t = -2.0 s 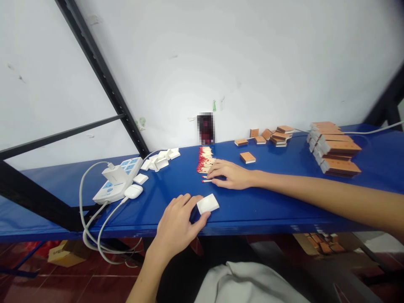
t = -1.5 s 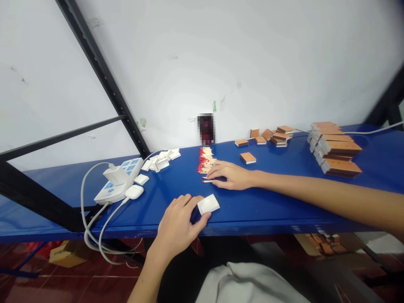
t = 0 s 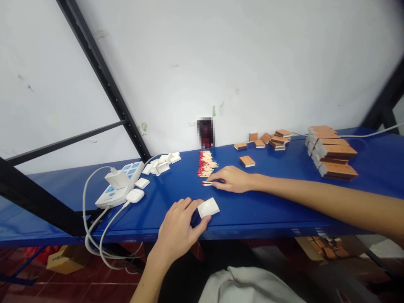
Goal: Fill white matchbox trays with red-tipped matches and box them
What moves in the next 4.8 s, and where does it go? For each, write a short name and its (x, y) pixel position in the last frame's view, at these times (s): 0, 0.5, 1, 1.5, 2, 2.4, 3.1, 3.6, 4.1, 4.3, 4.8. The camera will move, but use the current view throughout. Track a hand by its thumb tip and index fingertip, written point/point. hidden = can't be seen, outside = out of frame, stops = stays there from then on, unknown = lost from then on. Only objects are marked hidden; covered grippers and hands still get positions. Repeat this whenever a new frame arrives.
right hand: (213, 185)/(206, 183) (215, 177)/(212, 177) (216, 178)/(214, 180) (215, 176)/(213, 177) (213, 179)/(207, 180) (214, 180)/(210, 183) (215, 176)/(208, 176) (210, 178)/(210, 180) (213, 176)/(216, 179) stops

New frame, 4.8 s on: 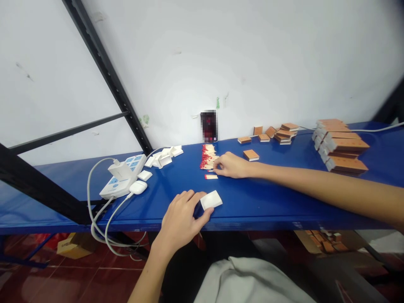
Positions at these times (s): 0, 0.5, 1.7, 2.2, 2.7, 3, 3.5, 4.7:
right hand: (216, 171)/(217, 174) (211, 174)/(214, 177) (208, 178)/(211, 175) (209, 176)/(212, 175) (209, 174)/(211, 175) (209, 174)/(211, 175) (210, 170)/(211, 174) (213, 171)/(206, 170)

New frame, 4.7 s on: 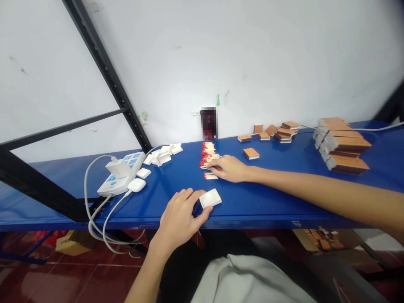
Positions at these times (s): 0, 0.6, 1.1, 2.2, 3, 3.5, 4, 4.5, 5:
white matchbox tray: (210, 199) (211, 200) (210, 200) (217, 208) stops
left hand: (210, 206)/(207, 195) (209, 206)/(207, 195) (209, 206)/(207, 195) (196, 208)/(196, 187) unknown
right hand: (212, 169)/(205, 168) (210, 169)/(204, 170) (216, 170)/(215, 173) (208, 173)/(207, 173) (213, 181)/(208, 172) (212, 180)/(208, 172) (212, 178)/(208, 172) (210, 176)/(214, 181) (215, 179)/(224, 179)

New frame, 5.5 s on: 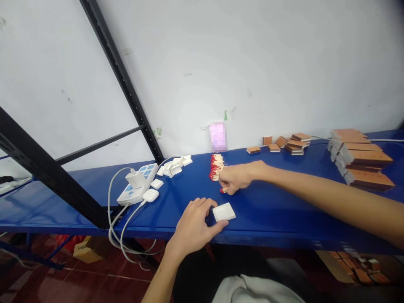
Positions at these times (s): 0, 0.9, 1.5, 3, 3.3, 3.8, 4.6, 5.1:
white matchbox tray: (224, 213) (219, 208) (219, 208) (218, 210) (219, 206) (217, 205) (221, 209) (221, 210)
small bunch of red-tipped matches: (223, 190) (226, 192) (216, 198) (217, 210) stops
left hand: (226, 222)/(218, 212) (221, 214)/(215, 205) (221, 215)/(214, 209) (221, 214)/(213, 210) (219, 214)/(215, 202) (216, 213)/(213, 201) (220, 217)/(216, 202) (207, 206)/(208, 207)
right hand: (231, 193)/(233, 189) (235, 198)/(235, 193) (228, 204)/(225, 201) (221, 207)/(225, 213) (226, 173)/(225, 176) (223, 178)/(221, 181) (225, 183)/(225, 185) (226, 183)/(227, 186)

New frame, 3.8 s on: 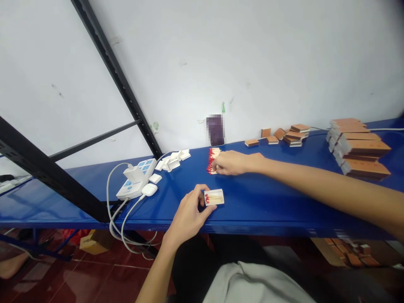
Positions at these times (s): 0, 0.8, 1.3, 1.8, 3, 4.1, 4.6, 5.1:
left hand: (213, 205)/(210, 194) (217, 209)/(213, 194) (204, 198)/(205, 200) (207, 199)/(207, 200) stops
right hand: (221, 171)/(219, 174) (223, 176)/(222, 178) (224, 176)/(224, 179) (225, 178)/(225, 181) (217, 174)/(208, 174) (221, 176)/(226, 176) (221, 173)/(218, 177) (222, 173)/(226, 176)

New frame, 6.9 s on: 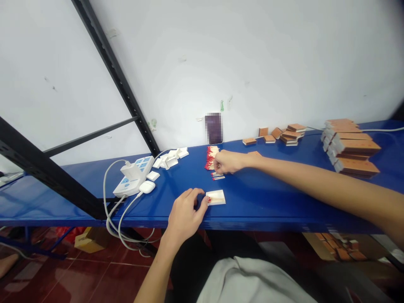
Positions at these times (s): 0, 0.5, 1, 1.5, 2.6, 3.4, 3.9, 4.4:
right hand: (222, 172)/(224, 175) (220, 171)/(224, 174) (221, 172)/(224, 176) (219, 168)/(218, 172) (219, 169)/(216, 170) (216, 167)/(220, 168) (220, 167)/(220, 170) (219, 171)/(222, 172)

